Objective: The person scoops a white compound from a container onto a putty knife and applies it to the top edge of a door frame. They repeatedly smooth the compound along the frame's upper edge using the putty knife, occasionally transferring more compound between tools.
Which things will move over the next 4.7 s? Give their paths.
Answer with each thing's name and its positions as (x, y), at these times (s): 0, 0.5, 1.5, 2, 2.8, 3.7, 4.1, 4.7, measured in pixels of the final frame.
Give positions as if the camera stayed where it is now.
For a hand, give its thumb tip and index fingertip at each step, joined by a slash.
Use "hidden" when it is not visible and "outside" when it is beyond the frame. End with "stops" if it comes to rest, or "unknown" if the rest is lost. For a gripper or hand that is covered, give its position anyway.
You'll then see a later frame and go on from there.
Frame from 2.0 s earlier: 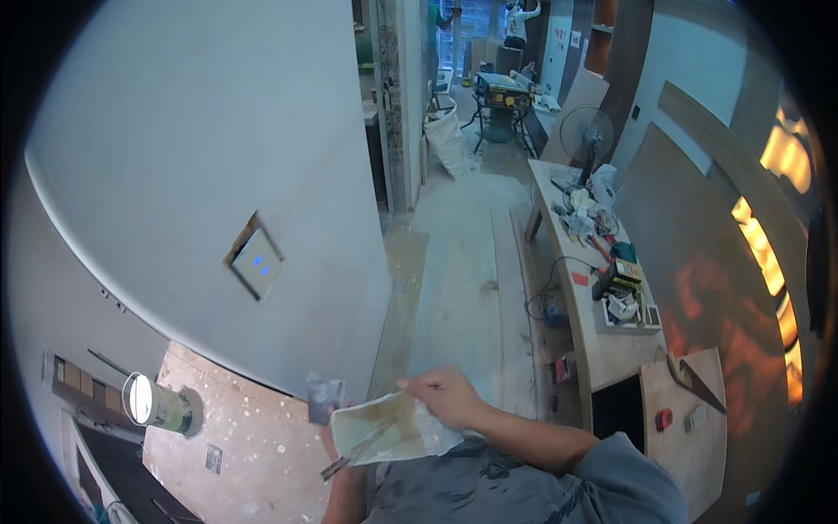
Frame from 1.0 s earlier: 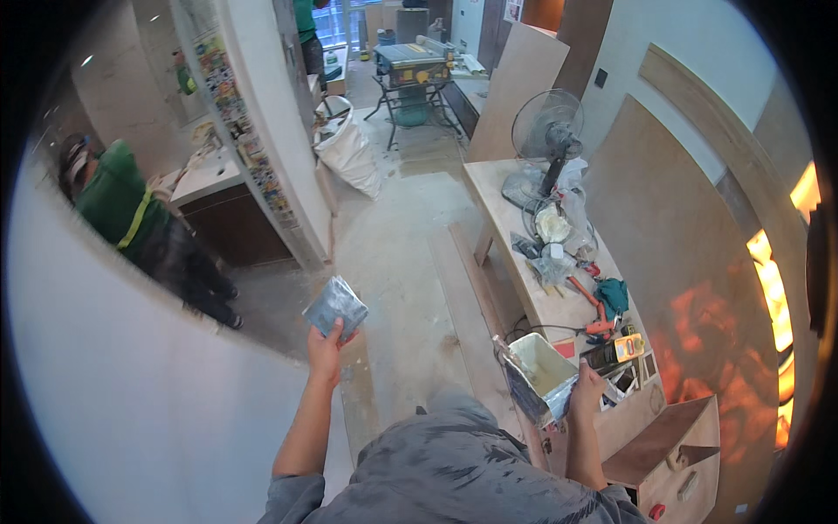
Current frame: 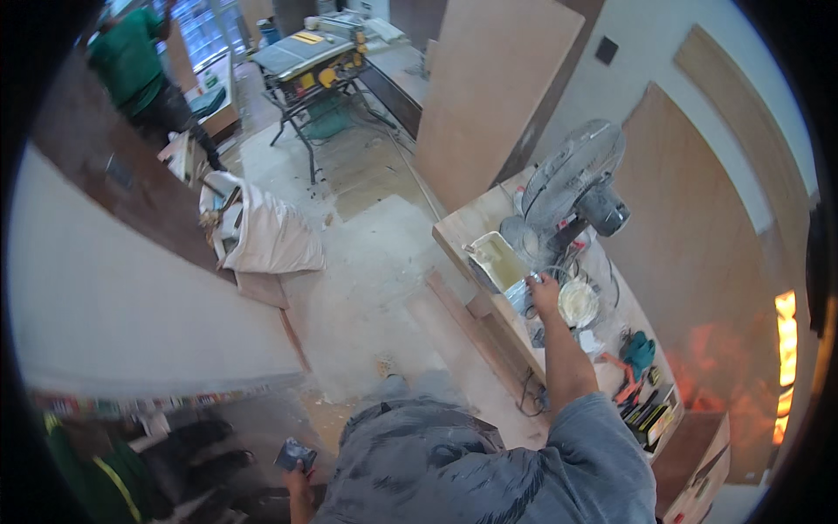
plastic tub of compound: (499, 266) (535, 287) (551, 343) stops
dark metal putty scraper blade: (296, 456) (308, 375) (362, 413) hidden hidden hidden hidden outside
left hand: (301, 461)/(294, 457) (311, 386)/(305, 379) (367, 433)/(362, 413) (261, 477)/(244, 461) (268, 452)/(247, 455) (281, 463)/(258, 470) (287, 469)/(263, 477) outside
right hand: (527, 277)/(530, 283) (564, 299)/(567, 307) (422, 392)/(405, 374) (305, 466)/(281, 448) (320, 401)/(292, 403) (323, 453)/(295, 466) (303, 455)/(280, 447) (265, 509)/(239, 493)

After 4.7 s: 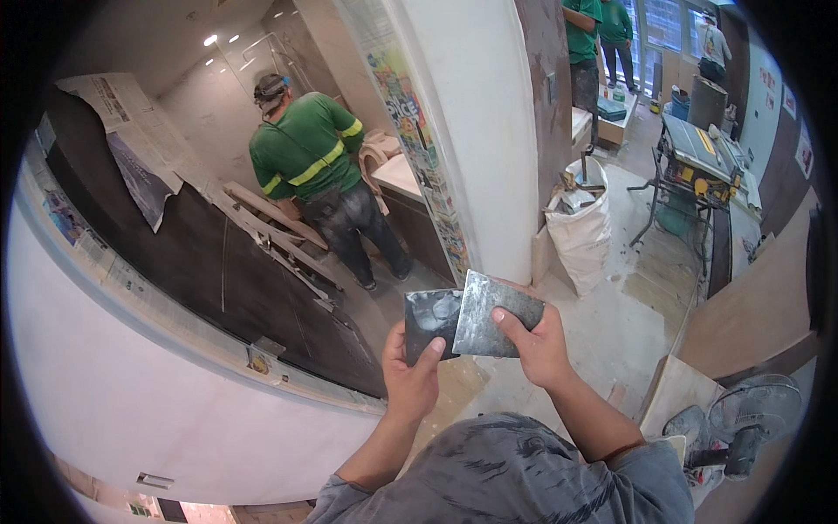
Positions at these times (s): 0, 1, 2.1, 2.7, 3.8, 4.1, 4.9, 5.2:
dark metal putty scraper blade: (431, 324) (466, 370) (476, 367) (468, 356) (475, 361) (484, 366) (462, 348) (457, 351)
gray metal putty scraper blade: (496, 317) (520, 359) (516, 373) (549, 349) (523, 365) (488, 378) (505, 346) (499, 347)
left hand: (437, 340)/(423, 310) (489, 375)/(480, 347) (487, 384)/(492, 366) (467, 365)/(459, 352) (466, 348)/(474, 350) (469, 351)/(474, 365) (468, 358)/(460, 335) (473, 364)/(466, 339)
right hand: (496, 312)/(489, 290) (512, 357)/(510, 333) (503, 370)/(496, 350) (548, 350)/(545, 331) (526, 378)/(519, 360) (502, 398)/(486, 376) (503, 335)/(499, 328) (490, 342)/(489, 328)

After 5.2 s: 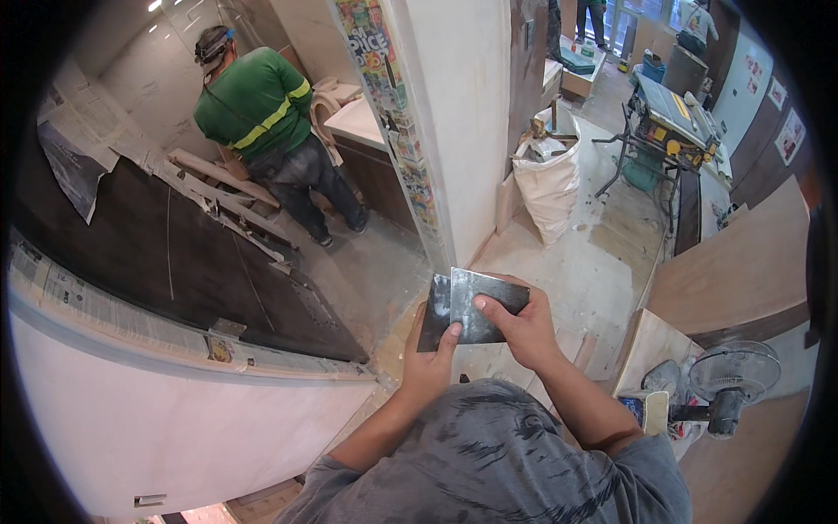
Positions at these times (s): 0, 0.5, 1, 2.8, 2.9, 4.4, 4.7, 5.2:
dark metal putty scraper blade: (436, 313) (437, 311) (445, 327) (420, 360) (416, 362) (279, 304) (289, 290) (310, 243)
gray metal putty scraper blade: (487, 307) (489, 302) (483, 316) (448, 347) (442, 347) (314, 260) (323, 276) (320, 228)
left hand: (456, 327)/(445, 298) (467, 324)/(454, 295) (471, 338)/(462, 300) (403, 351)/(419, 345) (399, 353)/(414, 347) (264, 303)/(277, 299) (275, 293)/(288, 288) (291, 246)/(305, 244)
right hand: (477, 301)/(473, 285) (482, 297)/(478, 284) (478, 306)/(472, 292) (456, 348)/(441, 327) (445, 351)/(430, 330) (301, 246)/(306, 263) (304, 272)/(305, 284) (312, 219)/(305, 238)

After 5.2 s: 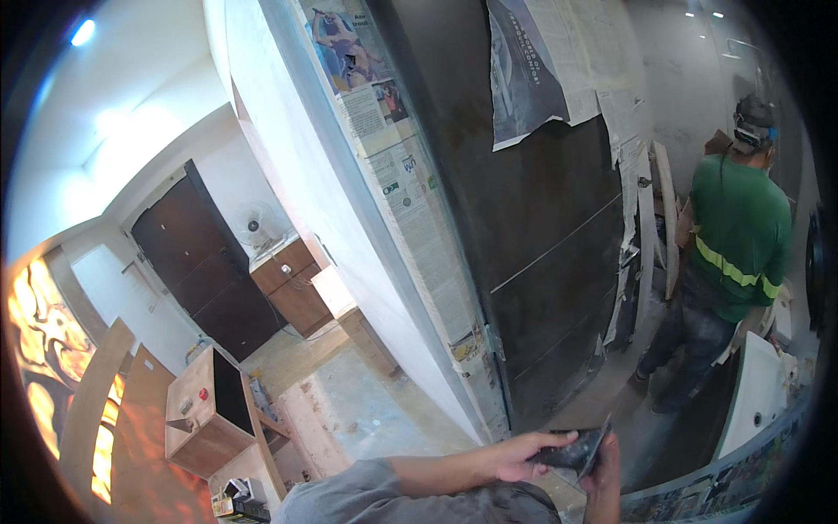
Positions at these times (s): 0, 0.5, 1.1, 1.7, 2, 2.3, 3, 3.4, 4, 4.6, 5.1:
dark metal putty scraper blade: (572, 449) (480, 397) (337, 371) (328, 355) (334, 354) (339, 356) (330, 313) (355, 292) (385, 270) (384, 275) (350, 292)
gray metal putty scraper blade: (598, 447) (590, 414) (421, 289) (388, 237) (390, 243) (383, 241) (311, 189) (320, 193) (320, 193) (319, 198) (370, 185)
left hand: (568, 429)/(574, 441) (473, 382)/(492, 375) (331, 358)/(347, 351) (321, 344)/(343, 337) (327, 341)/(347, 336) (332, 344)/(352, 337) (334, 316)/(320, 291) (357, 284)/(354, 244) (382, 259)/(362, 199) (381, 277)/(359, 210) (350, 282)/(351, 243)
right hand: (607, 437)/(590, 428) (593, 421)/(604, 403) (410, 231)/(403, 222) (378, 191)/(380, 186) (380, 193)/(382, 188) (371, 187)/(378, 183) (289, 154)/(300, 160) (294, 162)/(300, 172) (296, 164)/(295, 174) (285, 168)/(290, 174) (329, 134)/(329, 140)

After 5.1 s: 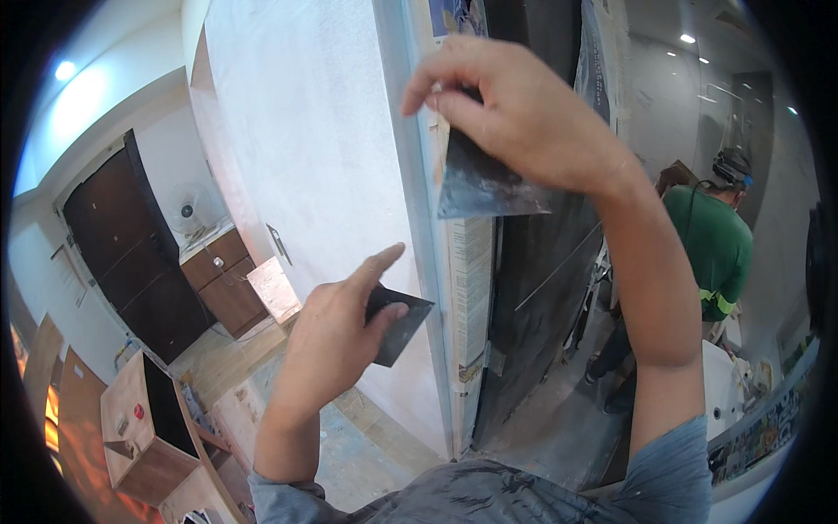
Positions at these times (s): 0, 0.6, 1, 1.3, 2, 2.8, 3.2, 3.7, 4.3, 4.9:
dark metal putty scraper blade: (398, 322) (396, 318) (383, 325) (382, 327) (302, 350) outside outside (399, 241) (320, 269) (478, 429)
gray metal putty scraper blade: (484, 179) hidden hidden hidden hidden hidden hidden hidden (559, 478) (523, 443)
left hand: (396, 308)/(399, 253) (390, 295)/(392, 283) (377, 302)/(378, 290) (381, 305)/(384, 294) (305, 352)/(294, 332) outside outside (405, 238)/(385, 236) (338, 277)/(309, 266) (475, 419)/(478, 421)
right hand: (442, 90)/(422, 98) (440, 182)/(443, 173) (441, 185)/(450, 181) (457, 202)/(466, 200) (552, 463)/(544, 471) (549, 464)/(542, 469) (552, 471)/(546, 475) (558, 487)/(554, 490) (566, 475)/(564, 467) (519, 451)/(534, 433)

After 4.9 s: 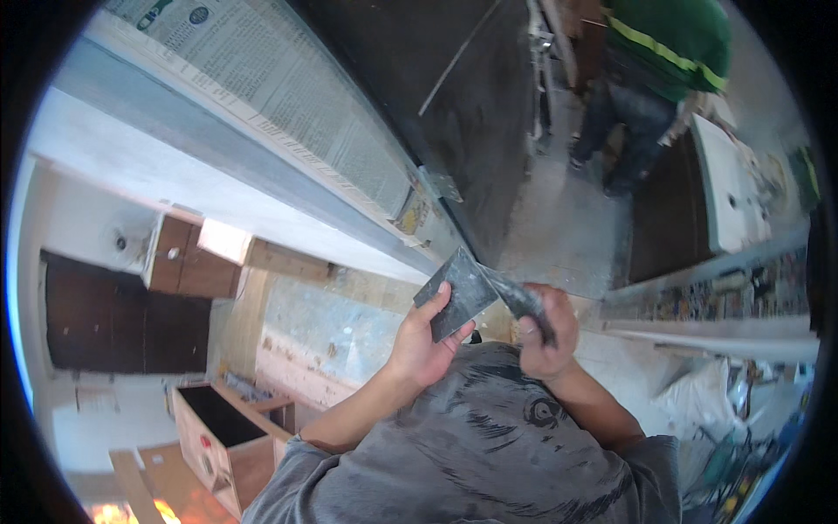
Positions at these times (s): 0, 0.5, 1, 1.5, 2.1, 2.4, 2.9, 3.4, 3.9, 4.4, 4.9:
dark metal putty scraper blade: (456, 296) (445, 356) (477, 416) (342, 334) (352, 330) (387, 320) (471, 439) outside outside outside outside
gray metal putty scraper blade: (519, 303) (502, 400) (450, 474) (436, 494) (420, 463) (439, 504) outside outside outside outside outside
left hand: (445, 286)/(452, 282) (450, 354)/(465, 347) (491, 406)/(486, 418) (352, 337)/(358, 334) (354, 327)/(358, 327) (389, 318)/(394, 317) (471, 438)/(476, 436) outside outside outside outside
right hand: (518, 313)/(529, 287) (503, 408)/(519, 390) (463, 482)/(474, 462) (438, 504)/(457, 491) (414, 474)/(435, 458) (429, 512)/(452, 506) outside outside outside outside outside

